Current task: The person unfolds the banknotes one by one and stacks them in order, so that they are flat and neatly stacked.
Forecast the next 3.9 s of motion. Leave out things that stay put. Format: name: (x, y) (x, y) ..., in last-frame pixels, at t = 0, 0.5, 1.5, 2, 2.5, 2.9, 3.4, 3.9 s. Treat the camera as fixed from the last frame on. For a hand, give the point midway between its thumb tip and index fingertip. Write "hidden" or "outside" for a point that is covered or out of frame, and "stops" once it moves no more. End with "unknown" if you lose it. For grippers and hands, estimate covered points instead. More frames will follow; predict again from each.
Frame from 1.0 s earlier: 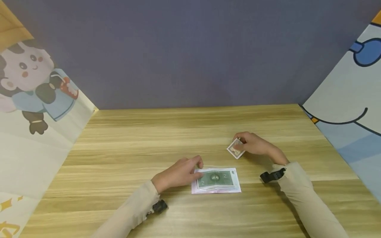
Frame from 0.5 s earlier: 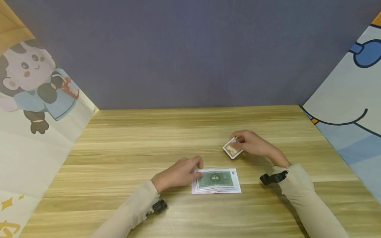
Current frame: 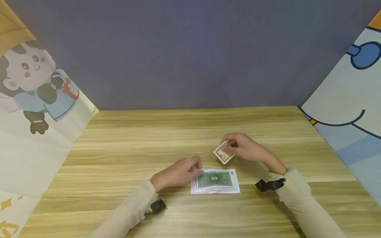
brown banknote: (224, 153) (211, 159) (206, 154) (209, 157) (212, 158) (212, 171) (214, 178) (213, 179)
left hand: (204, 173) (206, 161) (199, 159) (199, 162) (193, 163) (193, 174) (198, 179) (197, 180)
right hand: (223, 149) (212, 156) (205, 150) (210, 150) (226, 149) (229, 168) (228, 176) (227, 176)

